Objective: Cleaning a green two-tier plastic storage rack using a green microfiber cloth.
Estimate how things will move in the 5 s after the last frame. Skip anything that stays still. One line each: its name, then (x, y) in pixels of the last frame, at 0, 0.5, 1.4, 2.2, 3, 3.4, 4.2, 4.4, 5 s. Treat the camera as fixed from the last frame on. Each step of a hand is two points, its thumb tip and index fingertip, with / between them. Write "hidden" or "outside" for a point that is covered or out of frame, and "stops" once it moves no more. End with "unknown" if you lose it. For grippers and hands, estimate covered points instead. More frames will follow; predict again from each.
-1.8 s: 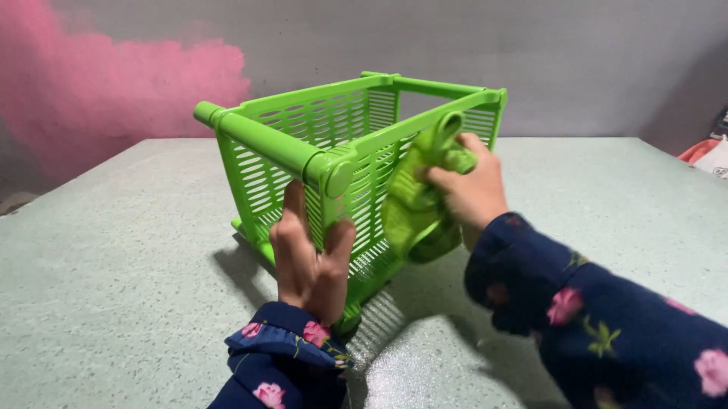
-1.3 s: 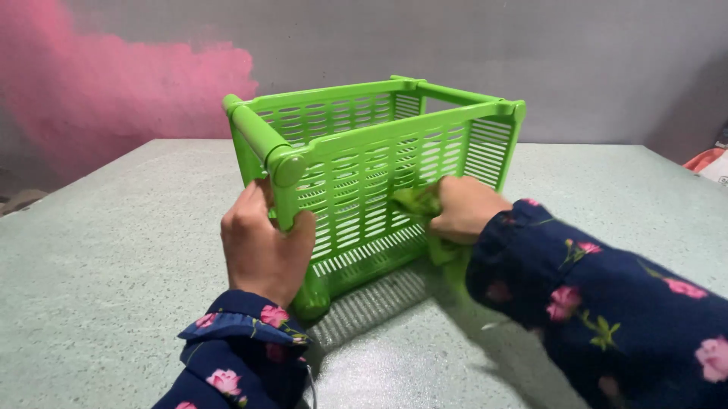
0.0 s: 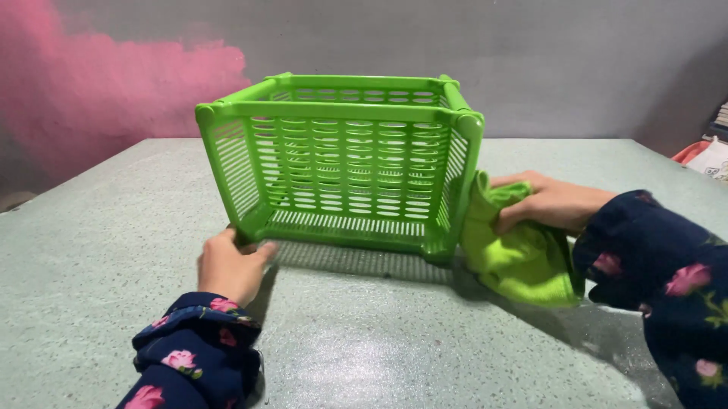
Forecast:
green microfiber cloth: (514, 244) (436, 267) (444, 277) (466, 258) (480, 241) (460, 286) (463, 209) (435, 169) (389, 242)
left hand: (275, 247)/(256, 234) (366, 203)/(373, 214) (384, 258)/(365, 235) (347, 271)/(334, 252) (337, 272)/(327, 251) (295, 233)/(207, 192) (352, 194)/(345, 207) (290, 192)/(319, 228) (294, 182)/(322, 199)
right hand: (495, 220)/(468, 198) (427, 233)/(397, 212) (422, 246)/(422, 242) (453, 232)/(435, 203) (472, 214)/(462, 210) (445, 261)/(405, 237) (456, 194)/(433, 165) (456, 191)/(423, 129) (381, 263)/(394, 203)

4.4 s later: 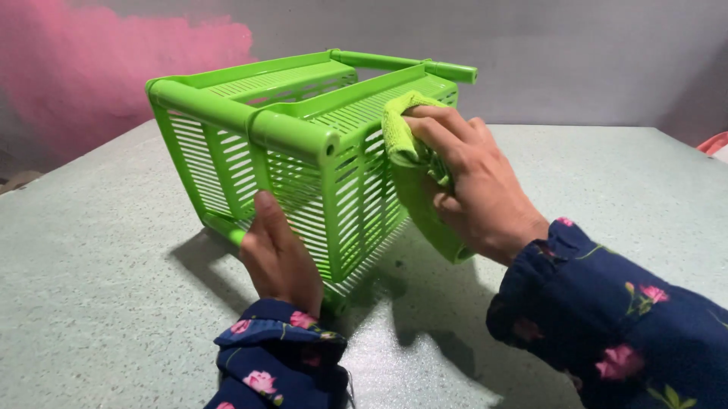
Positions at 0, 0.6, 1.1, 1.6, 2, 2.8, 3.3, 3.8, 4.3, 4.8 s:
green two-tier plastic rack: (313, 159) (330, 156) (265, 173) (257, 178) (261, 179) (313, 176) (321, 173) (318, 168) (306, 167) (310, 162)
green microfiber cloth: (419, 165) (373, 244) (489, 206) (447, 262) (434, 223) (448, 213) (447, 155) (446, 245) (467, 226) (376, 191)
left hand: (266, 195)/(300, 229) (271, 183)/(303, 198) (128, 177)/(186, 192) (73, 199)/(124, 216) (148, 210)/(139, 222) (258, 208)/(207, 174) (357, 245)/(263, 161) (338, 240)/(222, 162) (268, 222)/(175, 181) (305, 199)/(244, 172)
right hand: (441, 187)/(405, 123) (366, 265)/(377, 203) (486, 170)/(471, 160) (427, 223)/(426, 233) (421, 191)/(396, 164) (446, 190)/(423, 183) (449, 142)/(442, 113) (449, 203)/(445, 210) (451, 195)/(428, 188) (390, 164)/(367, 152)

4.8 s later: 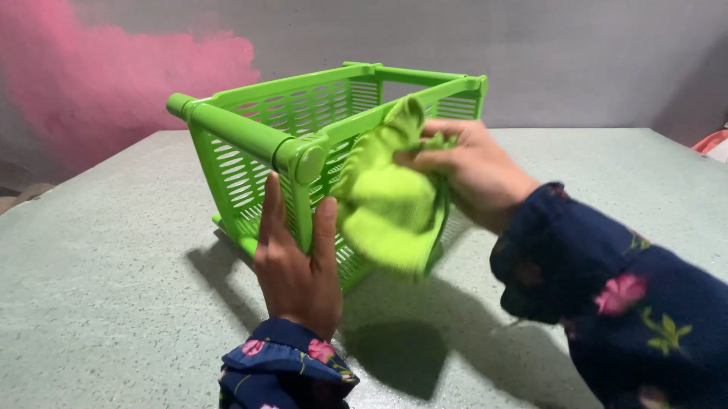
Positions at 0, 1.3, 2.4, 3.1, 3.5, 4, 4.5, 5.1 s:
green microfiber cloth: (392, 193) (460, 182) (513, 232) (423, 292) (405, 268) (439, 180) (454, 261) (448, 236)
left hand: (325, 201)/(266, 175) (249, 227)/(244, 194) (235, 241)/(219, 221) (330, 207)/(336, 197) (360, 233)/(366, 227) (389, 264)/(364, 245) (370, 264)/(343, 259) (334, 272)/(317, 259)
right hand: (406, 167)/(383, 155) (451, 147)/(448, 118) (460, 190)/(457, 185) (373, 265)/(391, 260) (384, 268)/(378, 254) (430, 154)/(448, 126) (469, 210)/(465, 222) (436, 214)/(434, 199)

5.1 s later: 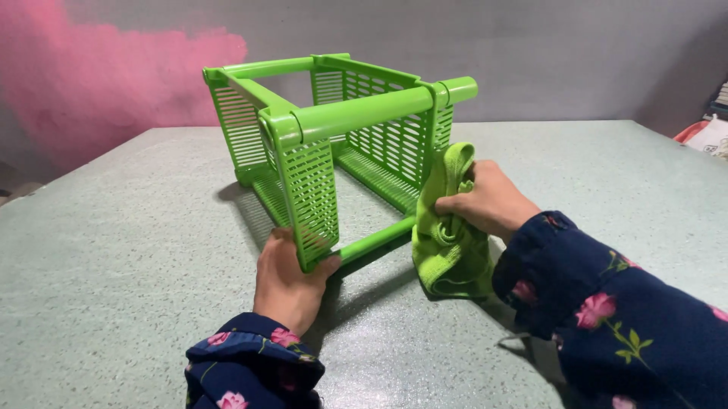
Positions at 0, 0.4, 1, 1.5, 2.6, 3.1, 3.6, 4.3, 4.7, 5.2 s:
green two-tier plastic rack: (339, 150) (307, 152) (299, 137) (341, 143) (305, 161) (273, 168) (294, 161) (313, 148) (314, 149) (322, 147)
green microfiber cloth: (449, 227) (414, 253) (492, 169) (481, 127) (498, 193) (472, 183) (373, 216) (426, 180) (475, 125) (489, 205)
left hand: (335, 261)/(319, 247) (269, 248)/(228, 232) (364, 163)/(363, 175) (299, 156)/(324, 214) (163, 163)/(205, 189) (128, 187)/(158, 205) (253, 198)/(214, 200) (336, 233)/(240, 180) (333, 227)/(240, 177) (330, 224)/(241, 171)
right hand: (438, 204)/(436, 190) (407, 253)/(400, 214) (486, 146)/(482, 144) (477, 101)/(477, 80) (492, 178)/(484, 171) (459, 172)/(442, 154) (388, 263)/(383, 236) (429, 152)/(426, 132) (480, 119)/(497, 77) (495, 171)/(493, 176)

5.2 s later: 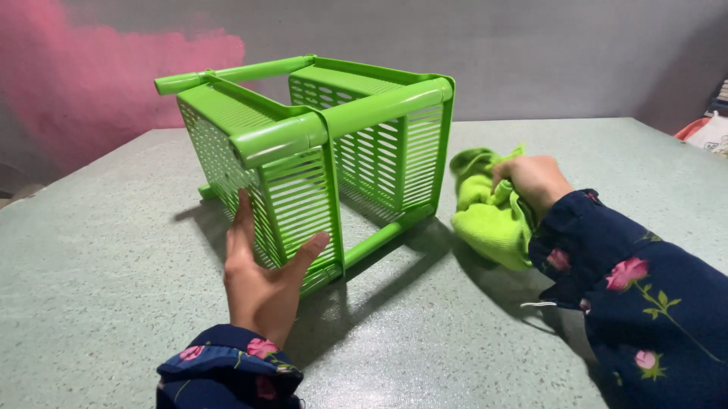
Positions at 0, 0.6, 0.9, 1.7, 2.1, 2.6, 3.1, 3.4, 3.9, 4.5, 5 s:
green two-tier plastic rack: (318, 161) (273, 154) (280, 152) (334, 162) (339, 165) (325, 165) (299, 165) (292, 159) (275, 158) (289, 154) (297, 158)
green microfiber cloth: (491, 210) (408, 260) (439, 232) (404, 183) (358, 223) (441, 186) (511, 184) (480, 230) (415, 202) (444, 207) (477, 194)
left hand: (329, 239)/(236, 188) (296, 191)/(229, 166) (313, 193)/(266, 154) (319, 183)/(303, 177) (302, 188)/(289, 171) (237, 232)/(229, 221) (234, 255)/(206, 253) (231, 249)/(204, 240) (356, 197)/(329, 167) (365, 254)/(342, 247) (297, 269)/(279, 250)
right hand: (496, 176)/(494, 181) (381, 260)/(360, 233) (418, 204)/(413, 202) (398, 208)/(394, 159) (390, 252)/(370, 228) (441, 165)/(437, 131) (498, 171)/(492, 171) (449, 199)/(450, 199) (406, 179)/(389, 168) (421, 179)/(410, 172) (461, 184)/(461, 189)

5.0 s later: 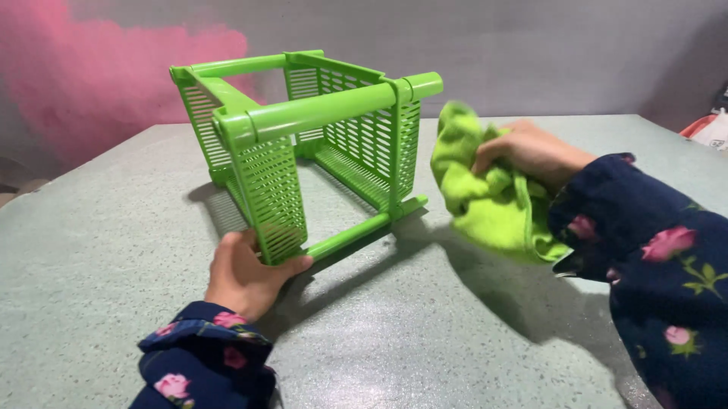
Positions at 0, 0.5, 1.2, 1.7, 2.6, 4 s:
green two-tier plastic rack: (309, 150) (308, 151) (266, 141) (316, 151) (321, 170) (343, 93)
green microfiber cloth: (489, 191) (470, 234) (430, 215) (452, 158) (490, 188) (560, 74)
left hand: (307, 260)/(289, 241) (278, 263)/(267, 247) (267, 152)/(284, 192) (257, 156)/(290, 211) (172, 152)/(223, 153) (206, 95)/(225, 89)
right hand: (473, 180)/(473, 185) (448, 205)/(445, 209) (421, 190)/(397, 173) (448, 131)/(460, 104) (496, 142)/(484, 141) (506, 39)/(505, 40)

